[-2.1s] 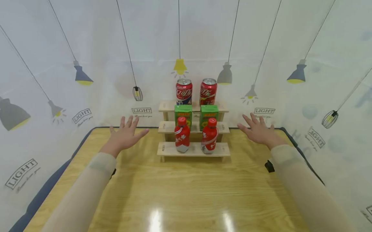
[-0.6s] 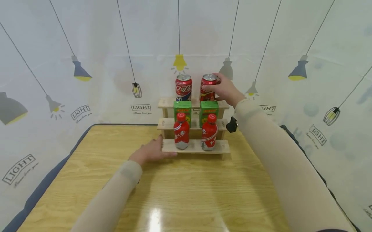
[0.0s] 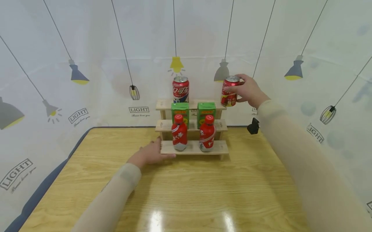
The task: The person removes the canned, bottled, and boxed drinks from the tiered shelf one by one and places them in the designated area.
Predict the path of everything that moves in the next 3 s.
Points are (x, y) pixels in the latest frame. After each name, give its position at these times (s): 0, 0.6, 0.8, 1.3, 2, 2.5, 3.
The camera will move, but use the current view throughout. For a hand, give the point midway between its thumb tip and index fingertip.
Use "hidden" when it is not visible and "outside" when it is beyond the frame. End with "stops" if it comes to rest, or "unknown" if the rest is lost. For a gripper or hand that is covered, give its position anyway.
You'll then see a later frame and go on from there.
red and gold cola can: (230, 92) (262, 105) (270, 116) (268, 127) (268, 127) (268, 127) hidden
right hand: (227, 83) (259, 96) (267, 107) (266, 117) (271, 100) (246, 76) (211, 68)

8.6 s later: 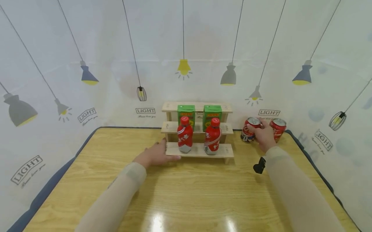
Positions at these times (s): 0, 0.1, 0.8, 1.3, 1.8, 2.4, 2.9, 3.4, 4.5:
green drink carton: (212, 115) (212, 115) (212, 115) (212, 115) (212, 115) (216, 115) (233, 119) (259, 120) (282, 144)
right hand: (250, 120) (250, 120) (251, 111) (227, 97) (214, 108) (218, 108) (235, 109) (261, 110) (285, 132)

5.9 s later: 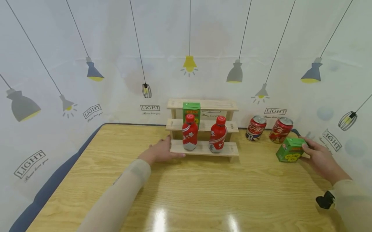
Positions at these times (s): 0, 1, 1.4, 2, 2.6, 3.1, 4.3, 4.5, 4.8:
green drink carton: (291, 150) (285, 155) stops
green drink carton: (192, 113) (192, 113) (192, 113) (192, 113) (191, 113) (191, 113) (197, 115) (203, 117) (215, 115)
right hand: (295, 138) (292, 117) (260, 91) (207, 92) (194, 105) (193, 108) (200, 108) (207, 109) (218, 109)

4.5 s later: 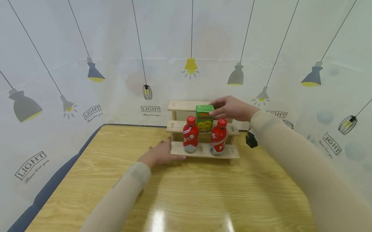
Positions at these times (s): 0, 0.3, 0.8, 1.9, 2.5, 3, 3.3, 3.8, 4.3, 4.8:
green drink carton: (204, 119) (216, 117) (240, 122) (261, 144) (262, 149) (264, 150) stops
right hand: (208, 111) (219, 111) (243, 113) (262, 134) (263, 137) stops

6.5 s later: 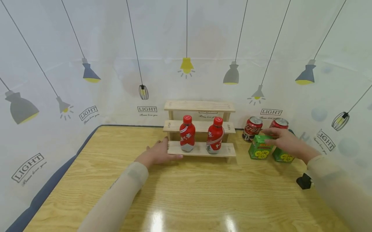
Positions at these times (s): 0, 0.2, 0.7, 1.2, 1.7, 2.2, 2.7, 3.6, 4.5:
red drink bottle: (215, 136) (215, 136) (215, 136) (215, 136) (218, 138) (252, 144) (295, 158) (300, 165) (299, 165)
right hand: (258, 134) (255, 125) (222, 124) (214, 129) (218, 131) (252, 137) (293, 148) (299, 155) (305, 154)

